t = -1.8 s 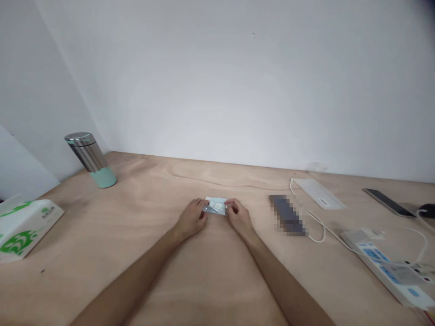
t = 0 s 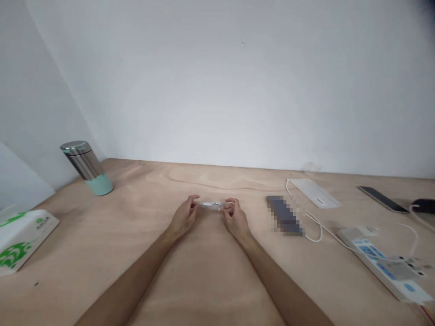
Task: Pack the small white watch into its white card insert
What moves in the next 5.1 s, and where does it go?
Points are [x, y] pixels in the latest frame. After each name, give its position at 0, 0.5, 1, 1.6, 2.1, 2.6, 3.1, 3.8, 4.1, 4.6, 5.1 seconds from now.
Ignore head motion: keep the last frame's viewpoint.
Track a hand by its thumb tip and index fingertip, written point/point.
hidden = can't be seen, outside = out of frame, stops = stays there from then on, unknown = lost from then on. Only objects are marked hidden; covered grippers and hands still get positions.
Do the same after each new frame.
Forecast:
clear pouch with white card insert: [211, 206] [210, 207] [211, 212] [211, 210] [211, 211] [211, 213] [209, 212] [199, 209] stops
left hand: [198, 204]/[200, 197] [199, 206]/[204, 197] [202, 211]/[205, 204] [209, 216]/[205, 201] [208, 217]/[207, 204] [207, 219]/[208, 205] [205, 217]/[206, 205] [196, 213]/[197, 202] [192, 212]/[193, 201] stops
right hand: [222, 208]/[225, 201] [223, 208]/[223, 207] [222, 210]/[219, 208] [229, 212]/[222, 207] [221, 213]/[219, 206] [222, 216]/[215, 214] [220, 214]/[218, 208] [225, 211]/[222, 206] [225, 213]/[220, 207] [219, 216]/[216, 210] [223, 215]/[218, 213]

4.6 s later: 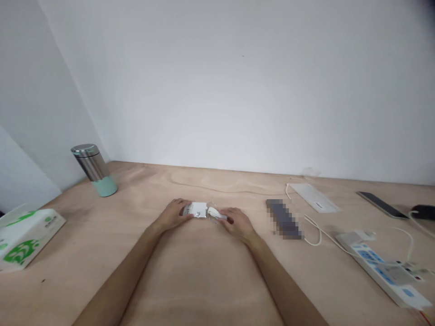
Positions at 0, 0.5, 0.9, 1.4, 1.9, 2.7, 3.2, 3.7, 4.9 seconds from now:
left hand: [193, 214]/[194, 203] [194, 214]/[195, 203] [194, 213]/[194, 202] [197, 213]/[200, 198] [208, 212]/[206, 210] [207, 213]/[204, 220] [209, 212]/[209, 216] [210, 215]/[210, 208] [210, 214]/[205, 216]
right hand: [220, 218]/[217, 213] [224, 218]/[218, 216] [222, 219]/[219, 213] [225, 211]/[220, 205] [221, 210]/[217, 205] [221, 211]/[220, 208] [222, 211]/[219, 206] [218, 214]/[216, 209] [217, 213]/[215, 207]

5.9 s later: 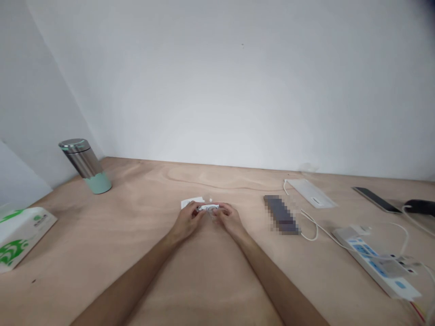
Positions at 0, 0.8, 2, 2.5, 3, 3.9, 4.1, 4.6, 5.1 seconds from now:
clear pouch with white card insert: [192, 203] [192, 203] [192, 203] [192, 203] [192, 203] [199, 206] [201, 209] [203, 211] [206, 213]
left hand: [205, 210]/[208, 204] [208, 214]/[208, 209] [205, 209]/[203, 215] [204, 207]/[201, 216] [205, 208]/[202, 217] [202, 211]/[199, 195] [204, 214]/[202, 198] [206, 217]/[207, 198] [208, 221]/[210, 204]
right hand: [214, 209]/[213, 205] [216, 207]/[215, 206] [214, 209]/[212, 204] [212, 211]/[211, 207] [215, 210]/[213, 206] [223, 203]/[227, 199] [224, 202]/[228, 202] [223, 203]/[226, 207] [218, 209]/[216, 211]

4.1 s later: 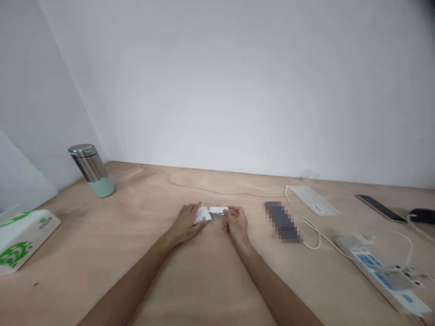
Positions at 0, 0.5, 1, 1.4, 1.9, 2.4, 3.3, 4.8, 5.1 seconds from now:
clear pouch with white card insert: [203, 215] [205, 216] [207, 219] [207, 220] [207, 220] [208, 222] [208, 222] [208, 216] [210, 211]
small white watch: [218, 210] [217, 212] [213, 217] hidden hidden hidden hidden hidden [211, 211]
left hand: [205, 219]/[203, 204] [207, 223]/[208, 204] [209, 227]/[211, 209] [210, 227]/[210, 217] [210, 226]/[210, 220] [212, 228]/[211, 222] [211, 228]/[211, 221] [198, 219]/[202, 214] [200, 212]/[197, 205]
right hand: [225, 208]/[230, 208] [224, 209]/[227, 213] [219, 214]/[217, 216] [217, 215]/[214, 212] [218, 214]/[214, 216] [217, 214]/[215, 217] [218, 218]/[217, 209] [223, 221]/[214, 212] [222, 214]/[217, 210]

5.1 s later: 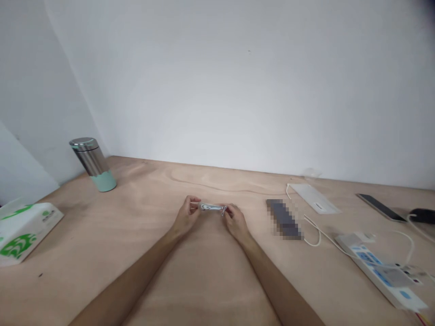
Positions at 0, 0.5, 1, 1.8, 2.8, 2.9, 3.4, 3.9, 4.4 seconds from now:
left hand: [202, 208]/[199, 201] [204, 208]/[202, 208] [202, 211]/[203, 208] [199, 218]/[207, 206] [201, 211]/[200, 204] [201, 211]/[201, 204] [202, 214]/[205, 203] stops
right hand: [224, 210]/[218, 206] [224, 209]/[220, 207] [223, 210]/[225, 200] [228, 216]/[220, 209] [223, 209]/[221, 208] [223, 209]/[222, 209] [223, 211]/[224, 207] [222, 211]/[223, 202] [222, 211]/[220, 204]

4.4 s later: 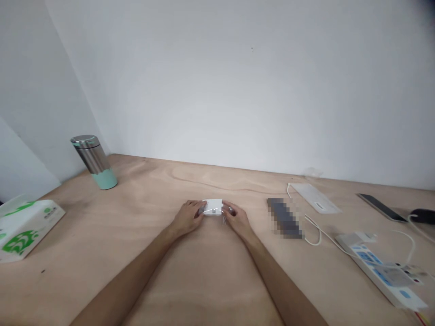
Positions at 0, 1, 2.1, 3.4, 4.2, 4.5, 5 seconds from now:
clear pouch with white card insert: [213, 207] [211, 213] [206, 213] [201, 210] [193, 210] [186, 213] [175, 213]
small white watch: hidden hidden [217, 212] [224, 205] [224, 213] [221, 209] [219, 210]
left hand: [203, 213]/[209, 203] [214, 221]/[217, 205] [207, 220]/[209, 205] [202, 217]/[202, 202] [204, 217]/[208, 212] [205, 216]/[203, 215] [203, 212]/[200, 216]
right hand: [223, 210]/[221, 202] [220, 216]/[216, 212] [220, 218]/[215, 210] [232, 201]/[229, 205] [230, 202]/[229, 205] [228, 206]/[227, 203] [227, 206]/[224, 203]

